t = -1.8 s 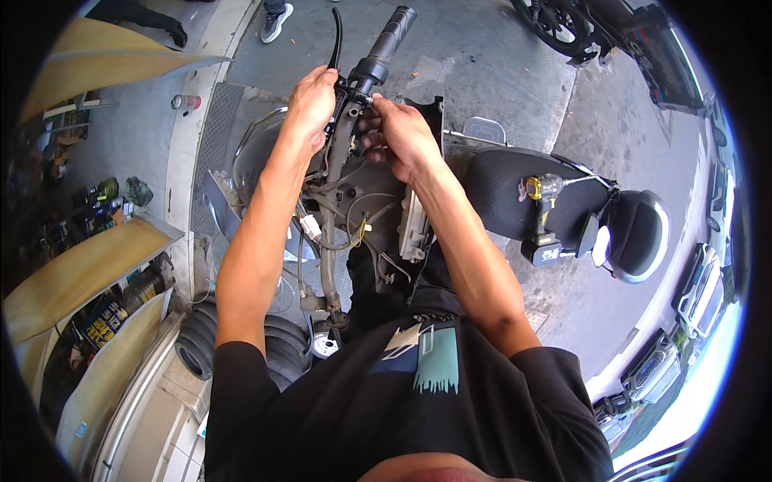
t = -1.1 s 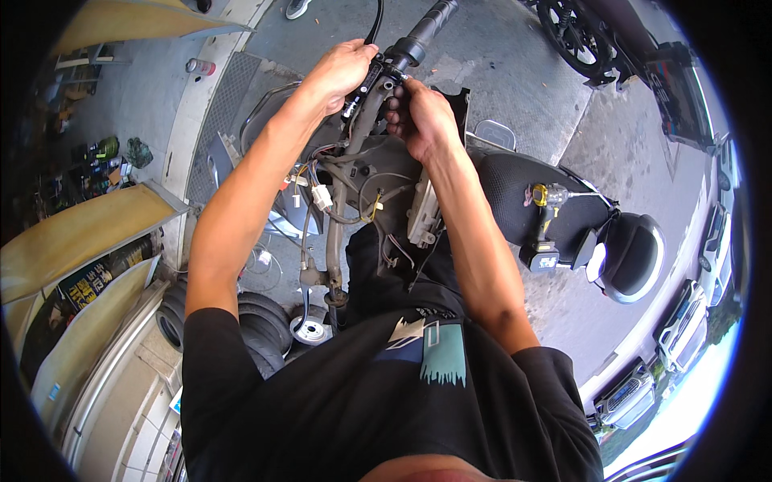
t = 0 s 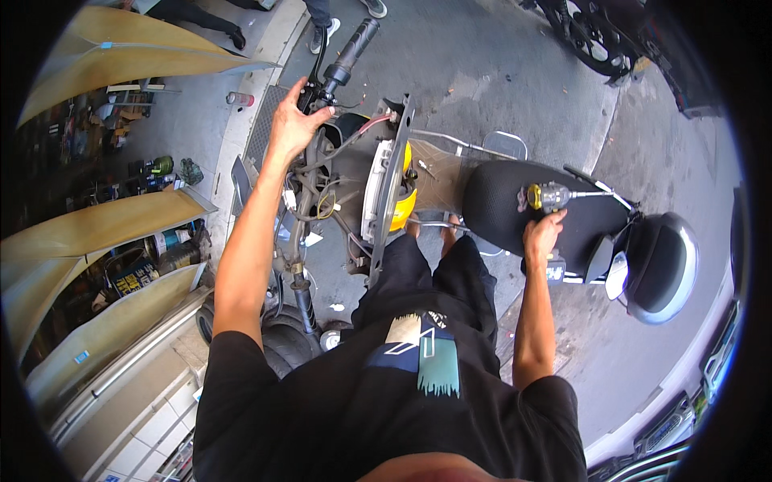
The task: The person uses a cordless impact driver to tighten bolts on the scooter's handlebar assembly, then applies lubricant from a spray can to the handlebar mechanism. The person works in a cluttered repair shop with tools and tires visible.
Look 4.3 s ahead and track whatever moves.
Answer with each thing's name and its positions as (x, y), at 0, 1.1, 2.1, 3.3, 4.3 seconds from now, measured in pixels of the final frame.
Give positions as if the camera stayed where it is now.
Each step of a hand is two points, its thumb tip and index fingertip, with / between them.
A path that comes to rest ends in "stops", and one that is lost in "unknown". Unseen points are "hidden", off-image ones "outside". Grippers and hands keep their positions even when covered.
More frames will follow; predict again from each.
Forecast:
grey and yellow cordless impact driver: (546, 210) (476, 199) (471, 188) stops
long socket extension bar: (591, 194) (380, 125) stops
left hand: (335, 112)/(303, 78) (333, 117)/(309, 81) (335, 116)/(310, 81) (343, 80)/(314, 81) (345, 82)/(314, 83)
right hand: (536, 223)/(568, 211) (463, 226)/(449, 206) (459, 217)/(445, 201) (452, 209)/(442, 192) (448, 213)/(442, 198)

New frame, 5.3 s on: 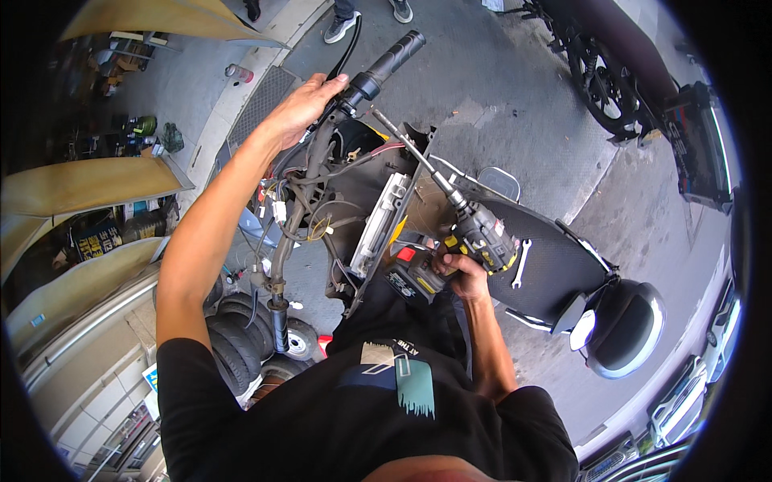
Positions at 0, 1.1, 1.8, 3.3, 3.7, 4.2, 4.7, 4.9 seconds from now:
grey and yellow cordless impact driver: (473, 243) (461, 237) (460, 234) (395, 375) (277, 392) (207, 328) (208, 252) (190, 225)
long socket extension bar: (413, 148) (386, 150) (385, 148) (182, 328) (248, 314) (212, 255) (185, 193) (195, 163)
black brake lever with master cylinder: (328, 94) (326, 95) (326, 97) (351, 124) stops
left hand: (349, 75)/(330, 82) (337, 75)/(340, 90) (334, 71)/(342, 91) (184, 317)/(190, 312) (258, 317)/(261, 320) (233, 333)/(234, 338) (188, 199)/(192, 199) (195, 173)/(200, 172)
right hand: (447, 259)/(440, 230) (438, 252)/(433, 240) (435, 250)/(433, 234) (378, 378)/(378, 364) (278, 397)/(269, 370) (202, 334)/(205, 325) (195, 254)/(204, 244) (178, 226)/(185, 217)

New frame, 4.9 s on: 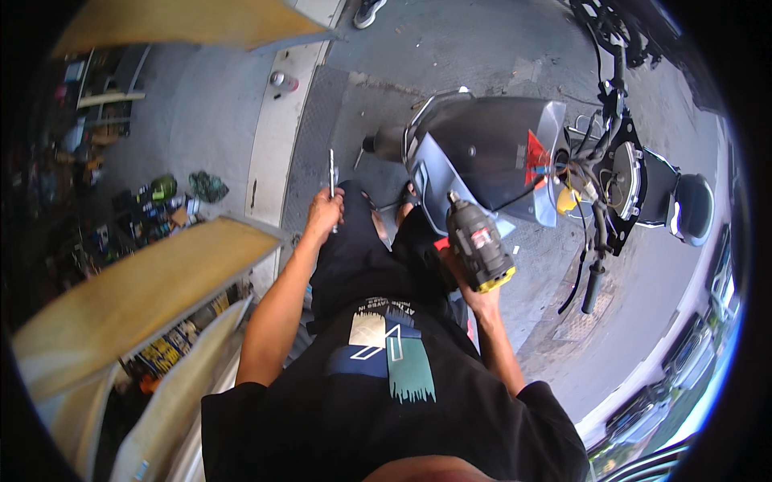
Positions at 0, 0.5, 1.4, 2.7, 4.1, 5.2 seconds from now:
grey and yellow cordless impact driver: (476, 246) (375, 182) (351, 213) (558, 174) (560, 199) (548, 188)
long socket extension bar: (332, 184) (365, 105) hidden hidden hidden hidden
short rusty deep socket: hidden (420, 90) (421, 105) (574, 133) (577, 162) (572, 154)
left hand: (340, 197)/(343, 194) (355, 114)/(355, 109) (421, 109)/(417, 109) (595, 105)/(592, 117) (592, 138)/(590, 142) (585, 123)/(582, 125)
right hand: (445, 257)/(453, 241) (361, 183)/(382, 177) (336, 204)/(342, 208) (552, 154)/(546, 150) (560, 191)/(551, 180) (548, 176)/(542, 165)

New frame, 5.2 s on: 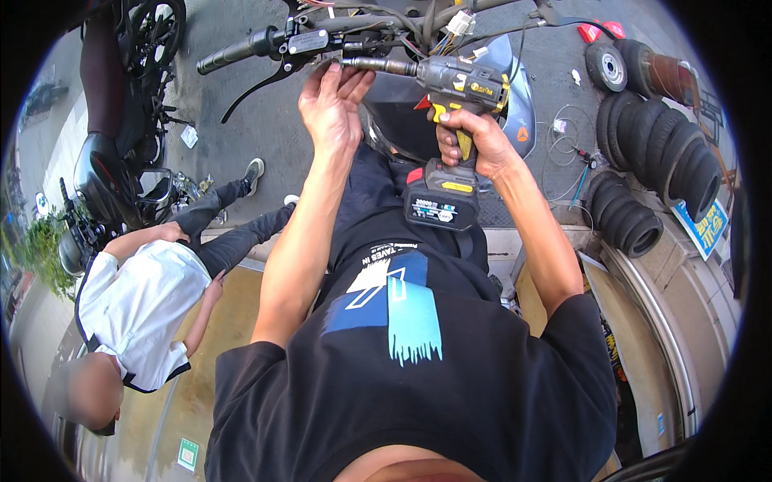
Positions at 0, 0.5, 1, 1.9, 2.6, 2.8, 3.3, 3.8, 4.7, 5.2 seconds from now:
grey and yellow cordless impact driver: (458, 106) (462, 100) (459, 96) (454, 100) (459, 98) (458, 98) (460, 90) (460, 90) (459, 83) (461, 81)
short rusty deep socket: (388, 66) (389, 54) (389, 52) (391, 51) (383, 65) (380, 68) (378, 73) (379, 68) (374, 55) (377, 53)
silver brake hose bolt: (346, 61) (350, 50) (351, 46) (347, 42) (337, 64) (335, 71) (334, 81) (335, 73) (333, 58) (334, 57)
left hand: (333, 66)/(336, 62) (336, 56)/(335, 51) (336, 52)/(336, 44) (329, 51)/(329, 44) (327, 76)/(328, 61) (327, 82)/(324, 66) (329, 93)/(325, 75) (331, 86)/(328, 67) (333, 70)/(337, 58) (347, 66)/(345, 52)
right hand: (445, 117)/(431, 118) (447, 106)/(433, 111) (445, 105)/(431, 108) (439, 108)/(424, 110) (446, 113)/(431, 110) (448, 112)/(438, 116) (457, 105)/(440, 113) (457, 104)/(435, 111) (450, 97)/(433, 102) (451, 98)/(434, 101)

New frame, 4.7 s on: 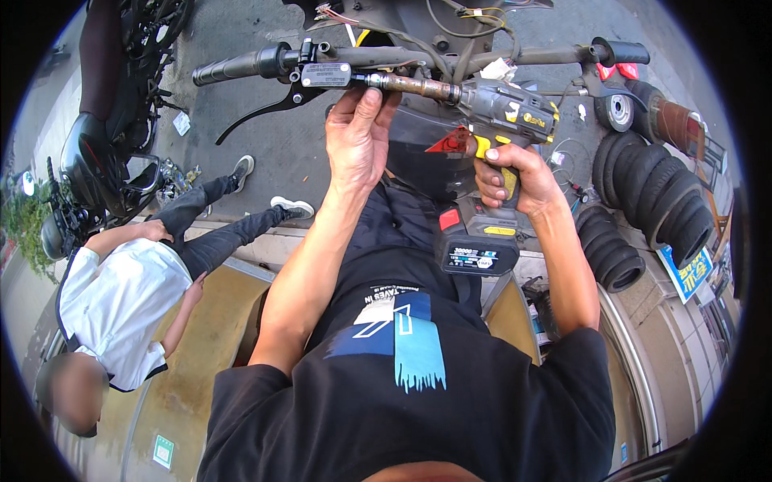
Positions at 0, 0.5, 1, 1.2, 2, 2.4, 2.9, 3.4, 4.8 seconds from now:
left hand: (370, 94)/(375, 80) (386, 93)/(385, 75) (389, 91)/(392, 74) (389, 89)/(393, 72) (389, 89)/(395, 75) (387, 89)/(394, 75) (379, 94)/(388, 76) (411, 106)/(404, 76) (411, 89)/(384, 39)
right hand: (492, 152)/(470, 150) (494, 154)/(472, 150) (493, 159)/(474, 152) (493, 160)/(475, 153) (490, 164)/(474, 157) (490, 162)/(473, 155) (490, 157)/(469, 150) (489, 156)/(465, 144) (479, 159)/(467, 151)

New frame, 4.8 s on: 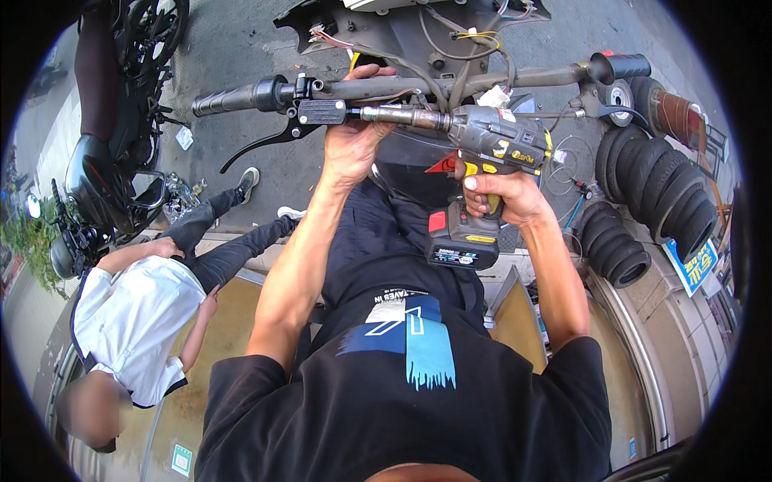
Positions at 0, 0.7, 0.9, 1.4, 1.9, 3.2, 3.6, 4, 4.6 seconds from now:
grey and yellow cordless impact driver: (492, 157) (494, 154) (495, 154) (493, 153) (496, 153) (494, 221) (339, 260) (291, 264) (295, 239)
short rusty deep socket: (413, 117) (413, 118) (414, 118) (412, 118) (414, 115) (413, 176) (301, 214) (272, 217) (226, 130)
left hand: (401, 120)/(372, 68) (406, 119)/(378, 72) (405, 118)/(375, 69) (406, 119)/(373, 70) (407, 121)/(377, 70) (381, 183)/(410, 163) (304, 204)/(310, 209) (276, 199)/(279, 205) (229, 134)/(226, 136)
right hand: (469, 185)/(458, 175) (469, 181)/(458, 169) (467, 179)/(458, 170) (467, 178)/(453, 164) (471, 176)/(464, 168) (460, 253)/(456, 211) (338, 269)/(341, 242) (296, 265)/(296, 245) (295, 245)/(318, 236)

